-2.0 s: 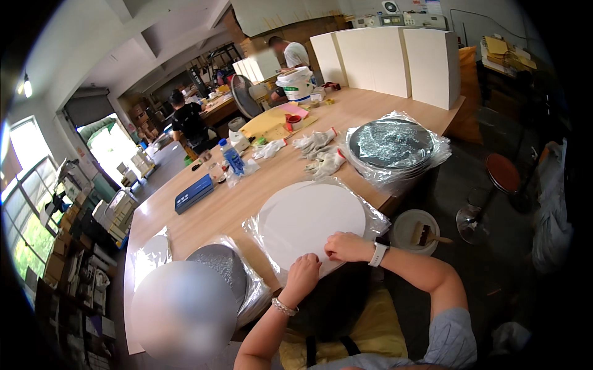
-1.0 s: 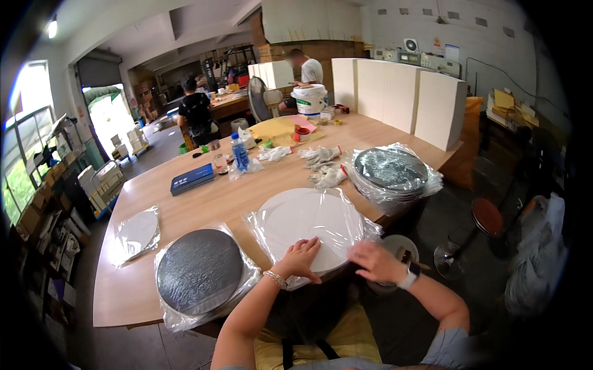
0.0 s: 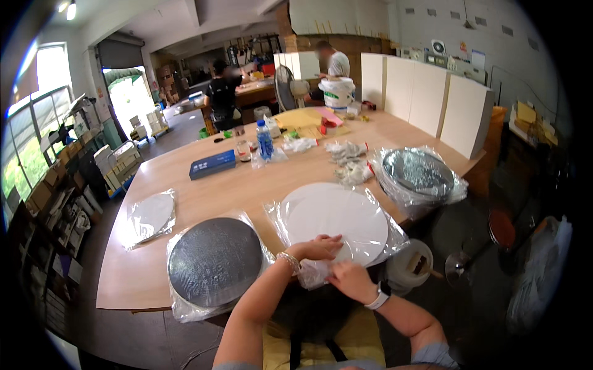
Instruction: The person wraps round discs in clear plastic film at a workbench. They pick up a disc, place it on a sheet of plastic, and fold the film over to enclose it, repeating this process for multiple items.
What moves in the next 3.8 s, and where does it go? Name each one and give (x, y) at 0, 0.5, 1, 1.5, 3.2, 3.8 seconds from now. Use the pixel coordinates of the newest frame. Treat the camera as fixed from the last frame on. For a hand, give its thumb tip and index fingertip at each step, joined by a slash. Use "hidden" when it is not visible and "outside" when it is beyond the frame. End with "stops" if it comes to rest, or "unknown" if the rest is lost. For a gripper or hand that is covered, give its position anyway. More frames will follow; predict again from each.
clear plastic bag of white discs: (335, 231) (340, 237) (339, 235) (352, 236) (363, 236) (363, 236)
left hand: (331, 260)/(341, 245) (342, 266)/(345, 246) (338, 284)/(342, 270) (358, 287)/(366, 283) (351, 258)/(357, 252) (351, 263)/(357, 254)
right hand: (330, 279)/(335, 275) (347, 306)/(344, 302) (382, 271)/(382, 269) (380, 257)/(378, 253) (384, 272)/(386, 268) (382, 270)/(386, 268)

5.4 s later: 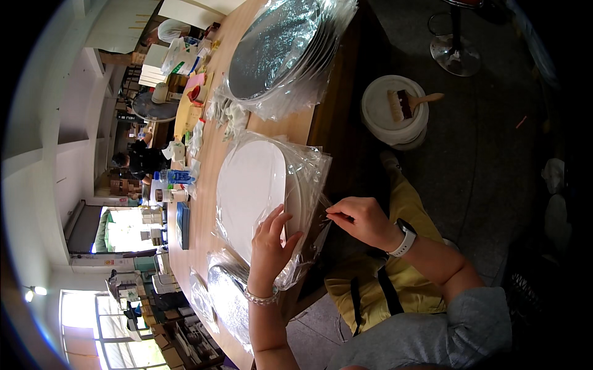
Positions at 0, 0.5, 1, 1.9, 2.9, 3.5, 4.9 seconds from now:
left hand: (300, 234)/(288, 215) (284, 231)/(287, 213) (298, 235)/(289, 219) (298, 237)/(286, 223) (299, 235)/(294, 220) (287, 235)/(288, 227) (278, 233)/(276, 231)
right hand: (330, 218)/(333, 211) (331, 217)/(332, 212) (332, 217)/(333, 212) (332, 217)/(334, 211) (332, 217)/(334, 211) (334, 219)/(332, 211) (303, 239)/(291, 219)

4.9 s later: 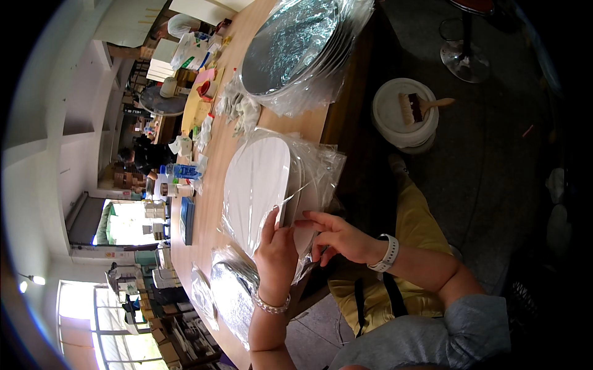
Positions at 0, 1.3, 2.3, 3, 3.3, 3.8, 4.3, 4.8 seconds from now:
white round disc: (258, 192) (256, 201) (362, 210) (317, 19) (278, 60) stops
clear plastic bag of white discs: (279, 198) (271, 201) (254, 222) (271, 214) stops
clear plastic bag of black discs: (234, 298) (234, 298) (234, 298) (234, 298) (238, 309) (242, 305) (243, 309) (244, 311)
left hand: (288, 231)/(287, 229) (292, 228)/(284, 221) (356, 237)/(341, 223) (336, 314)/(329, 300) (264, 321)/(256, 318) (264, 321)/(261, 318) (286, 336)/(280, 332) (279, 343)/(276, 342)
right hand: (314, 238)/(301, 217) (298, 216)/(295, 210) (467, 251)/(435, 214) (353, 21)/(349, 25) (326, 87)/(320, 83) (254, 299)/(248, 303) (260, 299)/(253, 302) (262, 305)/(252, 300)

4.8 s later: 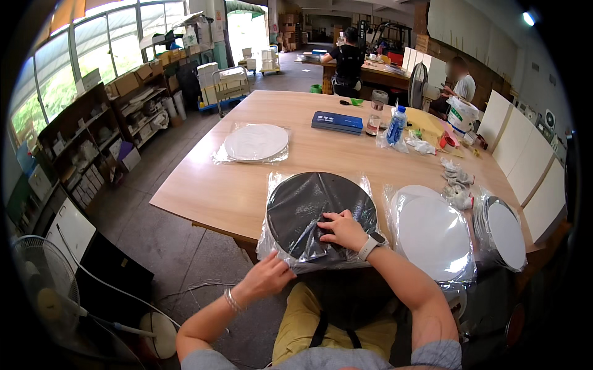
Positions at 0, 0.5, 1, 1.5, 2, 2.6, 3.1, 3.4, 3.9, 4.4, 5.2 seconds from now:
clear plastic bag of black discs: (318, 224) (324, 223) (329, 225) (334, 228) (338, 228) (343, 224) (337, 225) (342, 228) (349, 226) stops
left hand: (289, 274)/(290, 270) (297, 240)/(298, 231) (323, 251)/(324, 250) (321, 277)/(328, 244) (328, 271)/(328, 235) (293, 296)/(300, 276) (316, 279)/(318, 269) (330, 275)/(334, 265) (332, 265)/(332, 258) (334, 258)/(329, 251) (332, 261)/(335, 245)
right hand: (321, 240)/(319, 225) (337, 235)/(335, 226) (362, 276)/(359, 272) (365, 280)/(364, 262) (374, 301)/(373, 295) (355, 284)/(350, 275) (356, 271)/(355, 250) (358, 259)/(358, 261) (346, 276)/(350, 266) (354, 275)/(356, 271) (356, 274)/(357, 270)

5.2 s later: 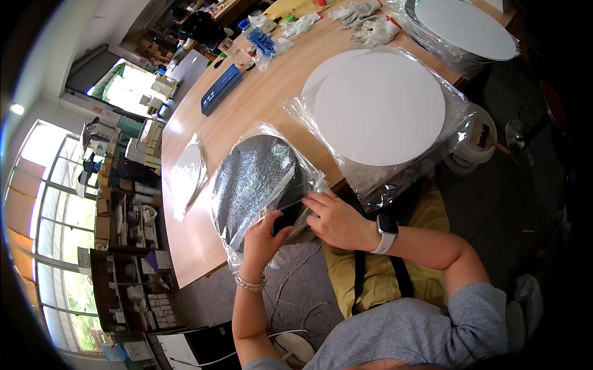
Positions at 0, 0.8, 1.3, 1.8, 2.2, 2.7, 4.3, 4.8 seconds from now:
left hand: (291, 228)/(279, 214) (279, 225)/(276, 222) (284, 228)/(280, 217) (279, 225)/(274, 219) (279, 226)/(278, 213) (286, 228)/(279, 219) (289, 228)/(280, 218) (278, 227)/(281, 213)
right hand: (317, 226)/(316, 219) (317, 226)/(316, 219) (317, 226)/(316, 218) (317, 226)/(315, 218) (317, 226)/(315, 218) (317, 225)/(316, 218) (314, 221)/(297, 193) (314, 221)/(296, 191)

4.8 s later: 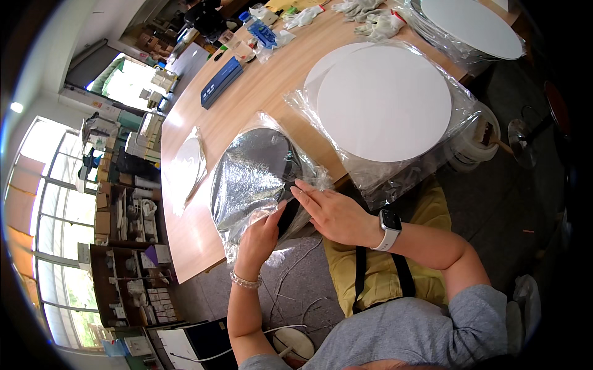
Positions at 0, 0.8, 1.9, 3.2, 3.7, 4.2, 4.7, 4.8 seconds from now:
black round disc: (255, 185) (254, 184) (253, 184) (253, 185) (250, 188) (253, 203) (465, 191) (493, 176)
clear plastic bag of black discs: (263, 189) (262, 188) (262, 188) (261, 189) (252, 198) (250, 198) (245, 209) (245, 209)
left hand: (278, 223)/(282, 209) (277, 224)/(282, 211) (277, 225)/(282, 209) (279, 224)/(279, 211) (283, 227)/(279, 222) (295, 237)/(290, 223) (340, 236)/(338, 226) (364, 200)/(361, 188)
right hand: (316, 218)/(297, 187) (315, 218)/(298, 187) (317, 214)/(299, 187) (314, 218)/(299, 189) (276, 196)/(281, 196) (288, 219)/(287, 208) (539, 219)/(531, 187) (549, 214)/(543, 183)

